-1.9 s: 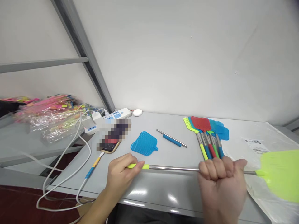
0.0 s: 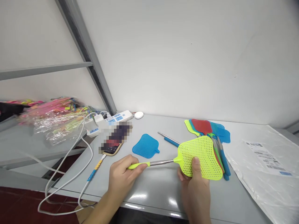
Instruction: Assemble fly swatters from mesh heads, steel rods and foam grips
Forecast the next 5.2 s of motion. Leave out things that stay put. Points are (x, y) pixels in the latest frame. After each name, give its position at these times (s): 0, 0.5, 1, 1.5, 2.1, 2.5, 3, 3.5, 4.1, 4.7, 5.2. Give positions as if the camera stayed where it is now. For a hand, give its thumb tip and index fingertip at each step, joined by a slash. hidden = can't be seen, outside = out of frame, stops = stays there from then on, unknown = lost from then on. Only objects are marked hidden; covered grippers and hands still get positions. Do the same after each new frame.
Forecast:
neon yellow fly swatter: (176, 161) (176, 159) (180, 159) (195, 136) (228, 140) (216, 134) (211, 135) (212, 135) stops
left hand: (143, 162)/(136, 170) (145, 165)/(143, 165) (149, 169)/(153, 165) (185, 165)/(186, 170) (229, 167)/(225, 168) (211, 162)/(214, 156) (210, 160)/(212, 154) (213, 168)/(219, 151) (214, 166)/(218, 152) (214, 163)/(217, 152) (213, 162)/(218, 151)
right hand: (193, 157)/(193, 153) (192, 156)/(189, 154) (180, 159)/(175, 154) (187, 152)/(180, 146) (227, 149)/(224, 154) (221, 142)/(217, 146) (215, 143)/(211, 142) (215, 142)/(212, 139) (215, 140)/(214, 136) (214, 141)/(211, 134) (214, 139)/(214, 134)

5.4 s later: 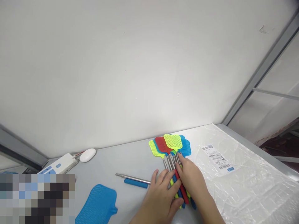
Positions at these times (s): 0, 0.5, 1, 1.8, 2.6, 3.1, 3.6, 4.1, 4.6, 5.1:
neon yellow fly swatter: (178, 156) (174, 161) stops
blue mesh swatter head: (98, 205) (98, 205) (106, 215) (84, 220) (90, 223) stops
telescopic steel rod: (134, 179) (134, 179) (136, 178) (136, 191) (167, 171) (181, 182) (194, 184) (174, 176) (162, 195) (154, 218)
blue foam grip: (136, 184) (136, 184) (136, 184) (136, 184) (150, 179) (148, 188) (152, 198) (149, 199) (153, 204) (142, 209)
left hand: (181, 200)/(183, 181) (168, 189)/(170, 175) (115, 193)/(121, 186) (125, 205)/(128, 189) (152, 213)/(152, 208) (149, 221)/(163, 209) (152, 202)/(155, 199) (152, 200)/(156, 201) (156, 206)/(160, 207) (118, 182)/(145, 188)
right hand: (179, 162)/(178, 154) (175, 163)/(172, 156) (146, 189)/(143, 182) (140, 199)/(144, 204) (158, 179)/(158, 182) (167, 188)/(164, 188) (178, 183)/(174, 185) (156, 185)/(158, 187) (165, 175)/(160, 179) (186, 174)/(176, 202)

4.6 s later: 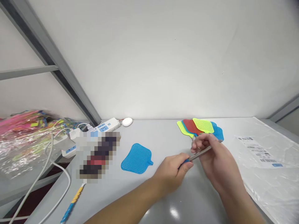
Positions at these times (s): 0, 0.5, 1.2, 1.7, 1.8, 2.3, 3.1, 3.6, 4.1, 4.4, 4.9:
blue mesh swatter head: (137, 159) (137, 159) (137, 159) (137, 159) (137, 159) (137, 159) (158, 154) (211, 122) (209, 126) (207, 126) (203, 128)
telescopic steel rod: (202, 152) (201, 160) (189, 157) (164, 136) (161, 133) (146, 120) (153, 124) (178, 143) (179, 142) (180, 146) (178, 147)
blue foam grip: (185, 162) (177, 162) (169, 162) (170, 161) (171, 159) (159, 147) (147, 133) hidden hidden hidden (148, 175)
left hand: (190, 163)/(192, 166) (158, 137)/(181, 147) (151, 134)/(168, 145) (156, 132)/(171, 147) (162, 133)/(177, 150) (153, 125)/(154, 134) (156, 130)/(156, 132) (178, 147)/(178, 155) (179, 150)/(177, 159) (179, 152)/(179, 162) (176, 149)/(177, 166)
right hand: (207, 136)/(199, 140) (244, 130)/(229, 150) (230, 132)/(208, 155) (224, 127)/(207, 148) (216, 123)/(203, 142) (164, 140)/(162, 138) (163, 154)/(167, 156) (202, 132)/(200, 137) (203, 133)/(198, 143) (202, 134)/(199, 147) (197, 134)/(200, 145)

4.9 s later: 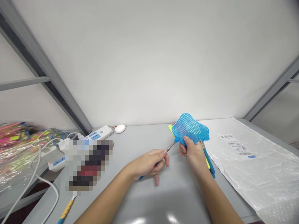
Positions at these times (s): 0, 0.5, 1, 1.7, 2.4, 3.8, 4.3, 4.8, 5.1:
blue mesh swatter head: (188, 129) (183, 129) (175, 127) (205, 118) (205, 120) (188, 119) (168, 116) stops
telescopic steel rod: (169, 148) (166, 148) (162, 146) (193, 134) (194, 134) (179, 136) (159, 136) stops
blue foam grip: (142, 177) (142, 178) (147, 174) hidden hidden (173, 160) (153, 162) (152, 161) (152, 158)
left hand: (167, 150)/(169, 166) (168, 149)/(162, 162) (167, 146)/(164, 157) (196, 142)/(194, 144) (192, 140)/(191, 141) (186, 138)/(185, 140) (164, 137)/(167, 143) stops
right hand: (185, 135)/(188, 145) (179, 137)/(186, 145) (192, 137)/(193, 144) (199, 144)/(204, 147) (201, 144)/(203, 148) (199, 143)/(202, 143) (191, 146)/(193, 149) (192, 146)/(191, 145) (192, 146)/(191, 146)

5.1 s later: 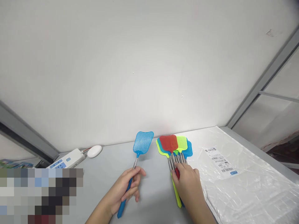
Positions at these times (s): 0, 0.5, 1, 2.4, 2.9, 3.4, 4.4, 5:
blue mesh swatter head: (143, 142) (146, 142) (132, 140) (129, 151) (88, 145) (62, 141) outside outside
telescopic steel rod: (135, 164) (138, 165) (136, 168) (142, 182) (132, 190) (127, 177) (117, 158) (95, 154)
blue foam grip: (125, 198) (130, 196) (141, 197) outside hidden hidden hidden (222, 187)
left hand: (140, 166)/(146, 175) (139, 162)/(145, 174) (138, 163)/(143, 166) (140, 171)/(145, 180) (107, 163)/(114, 163) (113, 165)/(123, 177) (140, 166)/(151, 171) (104, 155)/(118, 154)
right hand: (175, 169)/(174, 168) (174, 169)/(173, 162) (152, 192)/(149, 185) (143, 184)/(144, 200) (161, 220)/outside (173, 204)/(187, 223) (185, 185)/(187, 194) (188, 180)/(189, 183)

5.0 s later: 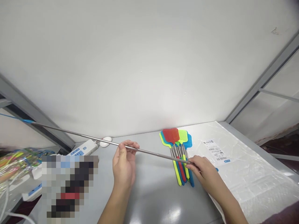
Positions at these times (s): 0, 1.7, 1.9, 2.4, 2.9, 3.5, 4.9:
blue mesh swatter head: (12, 117) (134, 130) (135, 131) (145, 143) (157, 136) (174, 134) (176, 135)
telescopic steel rod: (112, 143) (159, 161) (160, 161) (160, 164) (168, 156) (180, 150) (179, 150)
blue foam grip: (215, 169) hidden hidden hidden (177, 174) (183, 163) (184, 166)
left hand: (121, 144)/(131, 144) (156, 155)/(164, 163) (157, 154)/(163, 153) (148, 148)/(154, 147) (149, 150)/(157, 150) (163, 161)/(169, 163) (147, 154)/(148, 149)
right hand: (188, 164)/(188, 167) (173, 178)/(174, 190) (170, 175)/(170, 188) (163, 168)/(164, 182) (175, 173)/(175, 167) (183, 157)/(184, 155) (149, 180)/(149, 165)

